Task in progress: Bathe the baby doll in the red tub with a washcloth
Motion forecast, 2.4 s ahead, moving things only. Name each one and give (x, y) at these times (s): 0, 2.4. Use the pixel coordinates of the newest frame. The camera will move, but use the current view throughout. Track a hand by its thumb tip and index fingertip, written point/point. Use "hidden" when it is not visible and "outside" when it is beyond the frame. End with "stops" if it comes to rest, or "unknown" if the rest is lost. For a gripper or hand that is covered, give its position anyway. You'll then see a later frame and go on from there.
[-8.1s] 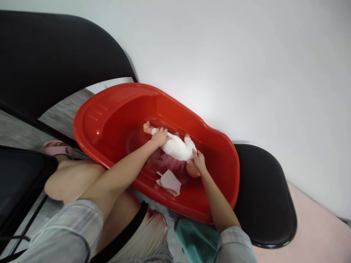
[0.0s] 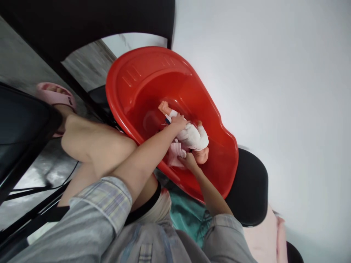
pale pink washcloth: (175, 153) (173, 144)
right hand: (179, 157)/(181, 161) (169, 144)/(169, 145)

